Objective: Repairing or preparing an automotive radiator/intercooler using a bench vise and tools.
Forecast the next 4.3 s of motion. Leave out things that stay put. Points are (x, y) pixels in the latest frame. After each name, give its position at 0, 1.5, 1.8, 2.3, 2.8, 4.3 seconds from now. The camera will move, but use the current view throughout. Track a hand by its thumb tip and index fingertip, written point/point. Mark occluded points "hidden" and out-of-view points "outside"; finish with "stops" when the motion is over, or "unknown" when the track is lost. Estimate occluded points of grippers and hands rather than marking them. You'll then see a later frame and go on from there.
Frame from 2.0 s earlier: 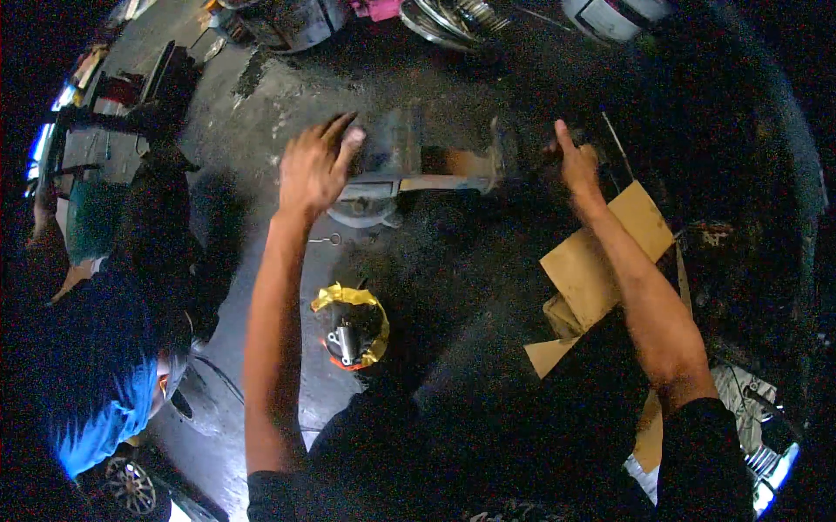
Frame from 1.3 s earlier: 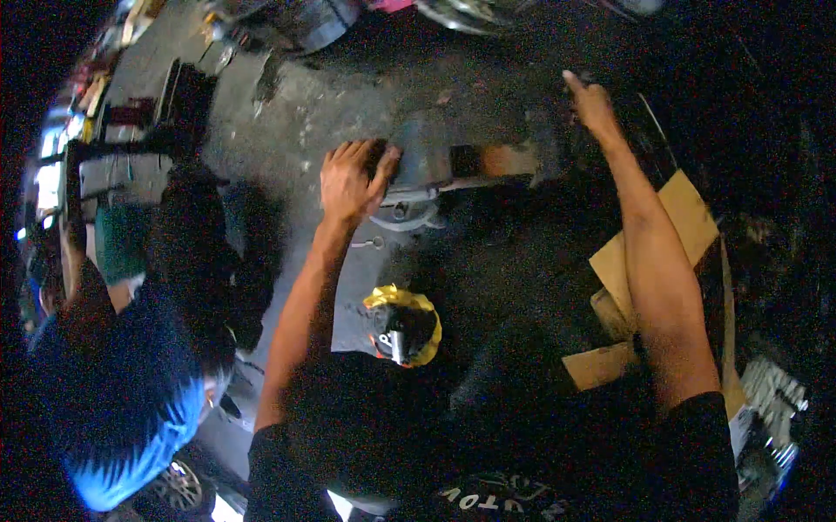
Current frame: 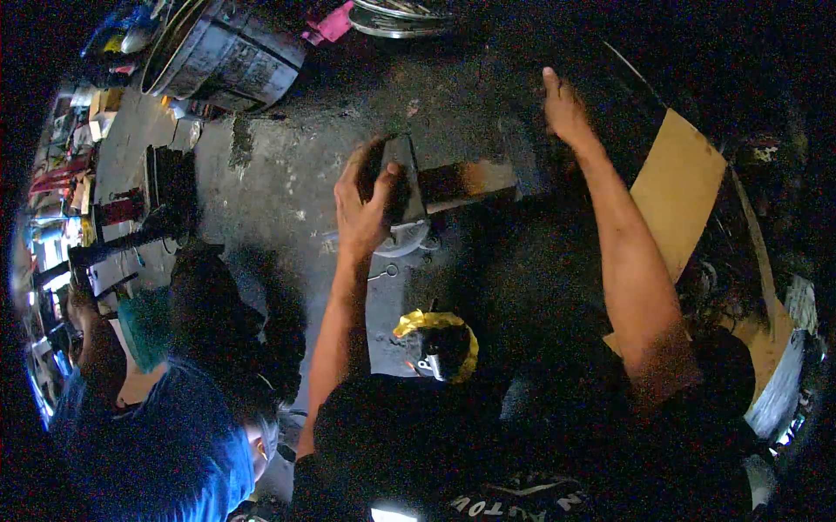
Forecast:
bench vise screw handle: (556, 120) (550, 123) (550, 127) (530, 130) (553, 140) hidden
left hand: (394, 162)/(380, 140) (382, 153)/(371, 141) (376, 162)/(368, 148) (381, 163)/(370, 148) (382, 158)/(371, 143) (441, 122)/(404, 106)
right hand: (548, 71)/(549, 88) (534, 71)/(543, 71) (519, 87)/(533, 80) (523, 98)/(527, 100) (569, 155)/(568, 168) (617, 125)/(619, 126)

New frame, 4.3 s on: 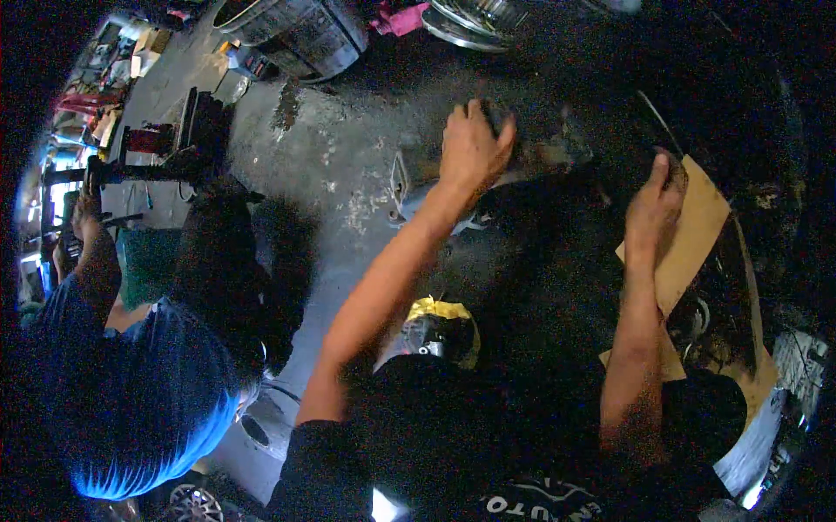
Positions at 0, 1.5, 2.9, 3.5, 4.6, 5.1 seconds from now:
yellow-rimmed black container: (440, 330) (468, 324) hidden outside hidden hidden
small dark metal plunger: hidden (432, 234) (514, 333) (522, 21) hidden outside
left hand: (510, 121)/(480, 99) (458, 343)/(432, 323) (386, 493)/(370, 478) outside unknown
right hand: (654, 158)/(654, 161) (412, 242)/(418, 245) (502, 325)/(510, 328) (519, 49)/(500, 51) unknown

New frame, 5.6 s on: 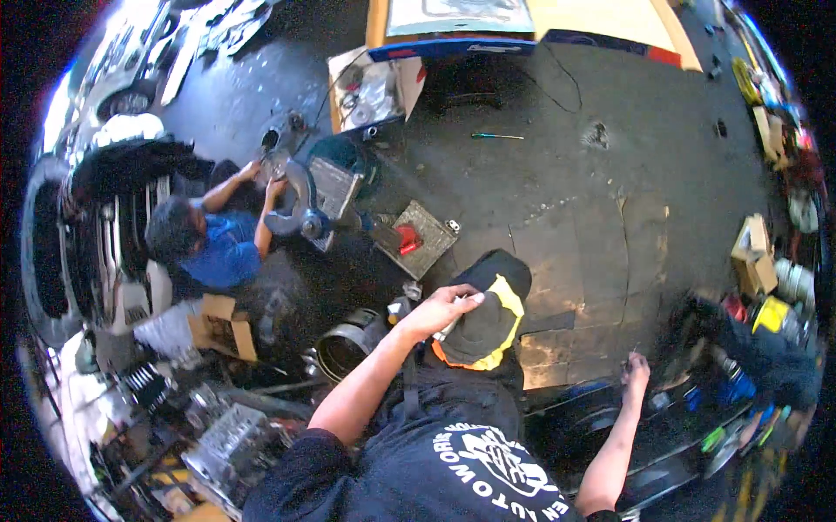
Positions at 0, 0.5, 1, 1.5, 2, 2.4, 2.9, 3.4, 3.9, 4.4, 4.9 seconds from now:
yellow-rimmed black container: (482, 324) (484, 258) (458, 178) (418, 180) (413, 210) (419, 189) (425, 170) stops
silver metal tensioner housing: (460, 301) (450, 253) (439, 174) hidden hidden hidden (344, 193) (340, 185) stops
small dark metal plunger: (631, 363) (574, 188) (451, 128) hidden hidden hidden hidden hidden (361, 138) (340, 159) (329, 170)
left hand: (482, 298)/(478, 297) (464, 237)/(463, 244) (441, 163)/(435, 175) (411, 157)/(401, 164) (401, 185)/(388, 198) (391, 179)/(385, 188) (344, 187)/(334, 198) (348, 174)/(333, 185) (352, 171)/(335, 179) (353, 169)/(332, 179) (344, 172)/(331, 180)
right hand: (632, 356)/(630, 355) (571, 189)/(573, 188) (447, 136)/(450, 133) (425, 152)/(428, 150) (417, 178)/(416, 179) (414, 179)/(415, 180) (428, 157)/(413, 160) (421, 158)/(414, 160) (366, 142)/(360, 146) (339, 156)/(331, 160) (332, 161)/(324, 165)

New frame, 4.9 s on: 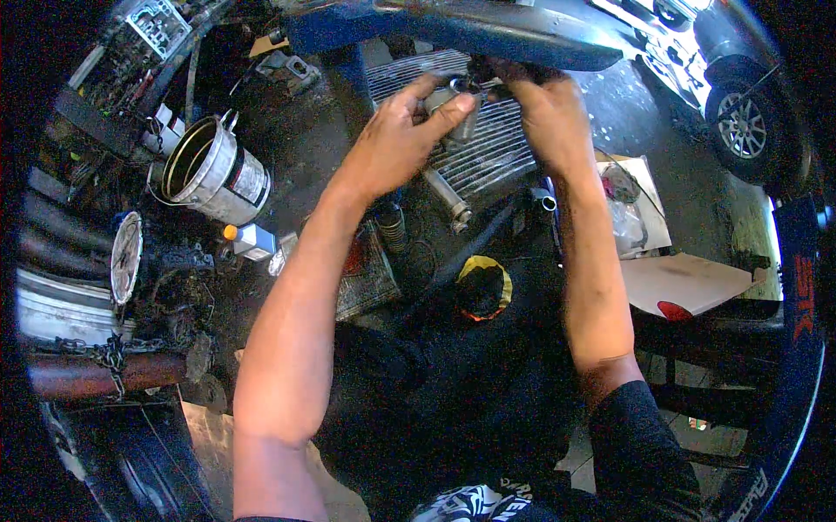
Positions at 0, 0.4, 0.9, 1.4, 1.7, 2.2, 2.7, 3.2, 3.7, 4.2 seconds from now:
silver metal tensioner housing: (452, 104) (455, 109) (457, 100) (466, 99) (466, 100) (444, 97) (418, 105) (423, 100) (437, 104) (438, 107)
small dark metal plunger: (481, 74) (474, 73) (468, 67) (485, 62) (481, 60) (454, 49) (437, 43) (420, 37) (443, 58) (447, 64)
left hand: (474, 104)/(455, 86) (475, 110)/(455, 89) (472, 121)/(443, 87) (483, 117)/(461, 88) (483, 117)/(471, 91) (466, 113)/(438, 72) (439, 104)/(419, 71) (444, 106)/(425, 75) (457, 115)/(433, 89) (461, 120)/(439, 87)
right hand: (506, 81)/(493, 66) (491, 89)/(472, 66) (486, 92)/(463, 62) (496, 53)/(496, 51) (490, 45)/(490, 43) (467, 50)/(457, 44) (413, 66)/(414, 51) (434, 58)/(431, 41) (444, 65)/(442, 51) (443, 69)/(440, 56)

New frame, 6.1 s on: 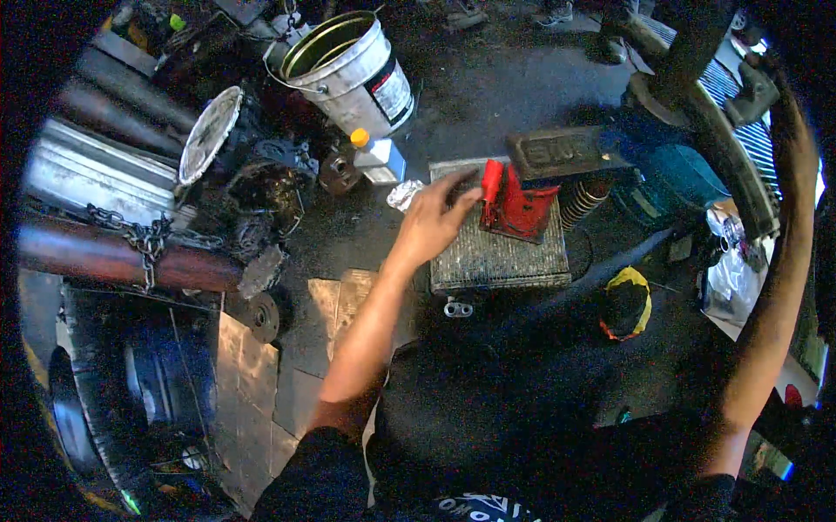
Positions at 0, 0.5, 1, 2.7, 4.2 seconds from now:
silver metal tensioner housing: hidden (768, 104) (751, 92) (758, 107) (743, 91)
red bottle jack pump lever: (491, 183) (513, 180) (482, 179) (481, 180) hidden
left hand: (479, 191)/(469, 170) (497, 164)/(489, 156) (482, 169)/(476, 157) (494, 170)/(499, 162) (453, 164)/(450, 164)

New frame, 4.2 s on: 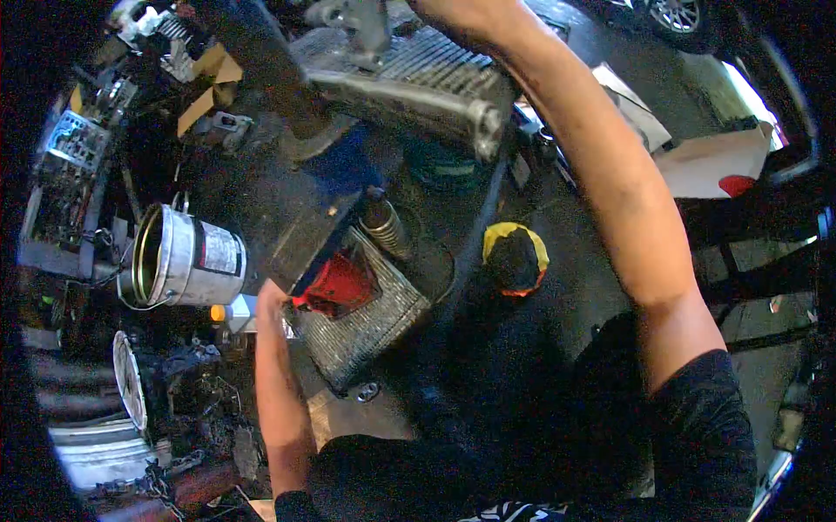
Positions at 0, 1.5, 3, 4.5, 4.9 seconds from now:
silver metal tensioner housing: (358, 23) (348, 23) (294, 34) (319, 30) (322, 25)
left hand: (291, 280)/(291, 279) (322, 311)/(276, 292) (308, 316)/(272, 304) (310, 308)/(273, 295) (312, 312)/(269, 302)

